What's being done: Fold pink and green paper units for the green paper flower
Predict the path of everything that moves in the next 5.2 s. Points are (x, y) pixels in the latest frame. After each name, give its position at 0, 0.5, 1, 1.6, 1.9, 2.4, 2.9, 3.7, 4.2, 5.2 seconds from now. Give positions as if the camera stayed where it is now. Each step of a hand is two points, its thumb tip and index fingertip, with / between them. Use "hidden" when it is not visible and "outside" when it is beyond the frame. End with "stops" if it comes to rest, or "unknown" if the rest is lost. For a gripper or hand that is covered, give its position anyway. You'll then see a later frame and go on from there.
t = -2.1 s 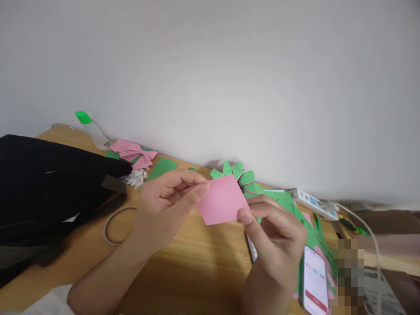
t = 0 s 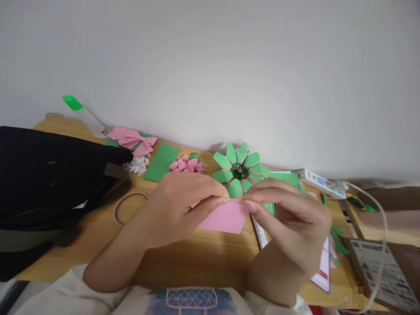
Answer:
pink paper sheet: (227, 216) (237, 209) (236, 215) (234, 215) (242, 202) (225, 177) (232, 191) (234, 190) (221, 219) (224, 216)
left hand: (220, 192)/(226, 207) (214, 190)/(220, 204) (228, 194)/(238, 207) (224, 193)/(236, 206) (196, 160)/(206, 162) (207, 161)/(207, 149) (244, 214)/(243, 185) (221, 187)/(226, 157) (219, 202)/(229, 206) (229, 192)/(237, 188)
right hand: (246, 202)/(246, 203) (264, 200)/(264, 206) (246, 199)/(244, 203) (247, 201)/(249, 207) (262, 192)/(264, 202) (241, 188)/(241, 204) (235, 196)/(241, 208) (254, 205)/(260, 220) (244, 212)/(246, 219) (256, 191)/(235, 189)

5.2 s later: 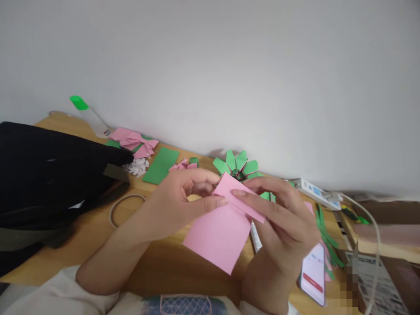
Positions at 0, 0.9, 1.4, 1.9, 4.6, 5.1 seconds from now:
left hand: (229, 198)/(236, 195) (225, 201)/(231, 205) unknown
right hand: (254, 199)/(236, 196) (242, 203)/(241, 195) (233, 209)/(235, 198) (234, 207)/(235, 201) unknown

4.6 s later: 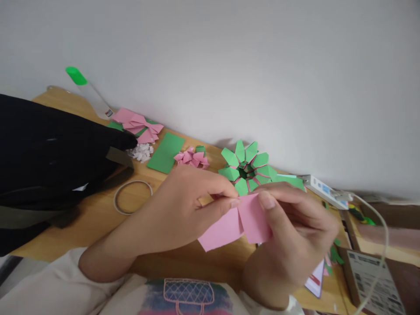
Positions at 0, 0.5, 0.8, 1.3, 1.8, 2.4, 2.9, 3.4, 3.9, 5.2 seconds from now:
pink paper sheet: (236, 222) (238, 215) (227, 226) (225, 219) (218, 203) (231, 220) (247, 211) (260, 182) (257, 183) (256, 183)
left hand: (231, 195)/(223, 218) (233, 191)/(236, 206) (237, 195)/(238, 205) (233, 189)/(236, 201) (217, 179)/(219, 187) (232, 175)/(239, 166) (233, 175)/(242, 175) (245, 198)/(263, 166) (241, 194)/(257, 165) (242, 188)/(250, 159)

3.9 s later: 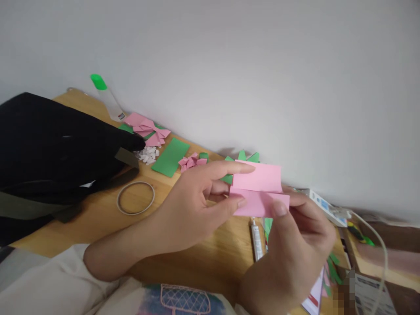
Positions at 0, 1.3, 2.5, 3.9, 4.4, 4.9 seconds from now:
pink paper sheet: (259, 190) (257, 190) (256, 189) (254, 185) (255, 184) (253, 182)
left hand: (243, 200)/(260, 173) (245, 194)/(253, 168) (241, 189)/(254, 167) (237, 183)/(251, 163) (239, 186)/(257, 165) (239, 186)/(242, 157)
right hand: (269, 195)/(269, 204) (264, 194)/(269, 208) (263, 191)/(268, 207) (271, 192)/(279, 192) (252, 187)/(256, 176) (251, 186)/(254, 177)

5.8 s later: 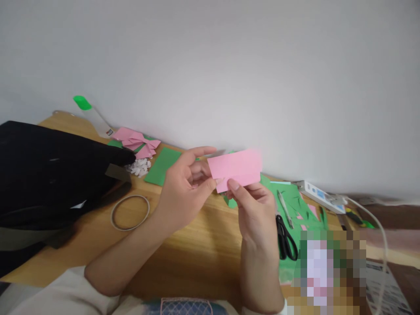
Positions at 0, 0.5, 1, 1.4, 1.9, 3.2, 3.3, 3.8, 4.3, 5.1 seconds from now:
pink paper sheet: (236, 170) (234, 170) (235, 173) (235, 173) (242, 175) (244, 172) (247, 186) (236, 186) (235, 189) (247, 184)
left hand: (222, 178)/(217, 152) (217, 175)/(214, 153) (213, 178)/(216, 151) (229, 183)/(225, 157) (231, 187)/(229, 160) (221, 188)/(226, 162) (220, 188)/(226, 164) (217, 190)/(223, 192) (224, 183)/(231, 174) (240, 215)/(247, 179)
right hand: (230, 180)/(231, 178) (229, 184)/(231, 182) (228, 186)/(229, 184) (229, 186)/(230, 185) (233, 187)/(235, 183) (242, 196)/(246, 196) (248, 198)/(253, 199) (269, 189)/(267, 176) (246, 195)/(257, 166) (264, 190)/(278, 161)

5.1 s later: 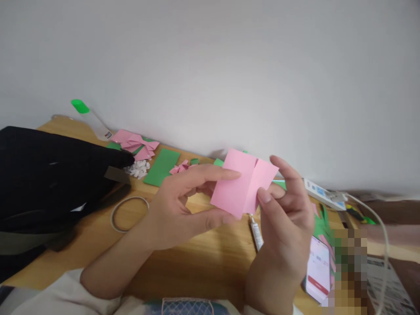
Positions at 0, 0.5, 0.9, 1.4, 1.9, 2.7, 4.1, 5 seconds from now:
pink paper sheet: (243, 183) (230, 215) (196, 251) (197, 251) (192, 251) (193, 250) (190, 248) (190, 249)
left hand: (237, 213)/(242, 177) (215, 235)/(227, 220) (186, 265)/(192, 249) (182, 259)/(191, 247) (185, 271)/(190, 248) (187, 263)/(185, 256) (170, 274)/(179, 262) (169, 273)/(176, 263)
right hand: (260, 188)/(275, 159) (235, 225)/(230, 222) (205, 252)/(201, 245) (202, 253)/(200, 233) (198, 261)/(194, 257) (194, 267)/(191, 263) (189, 249)/(191, 252) (189, 247)/(192, 251)

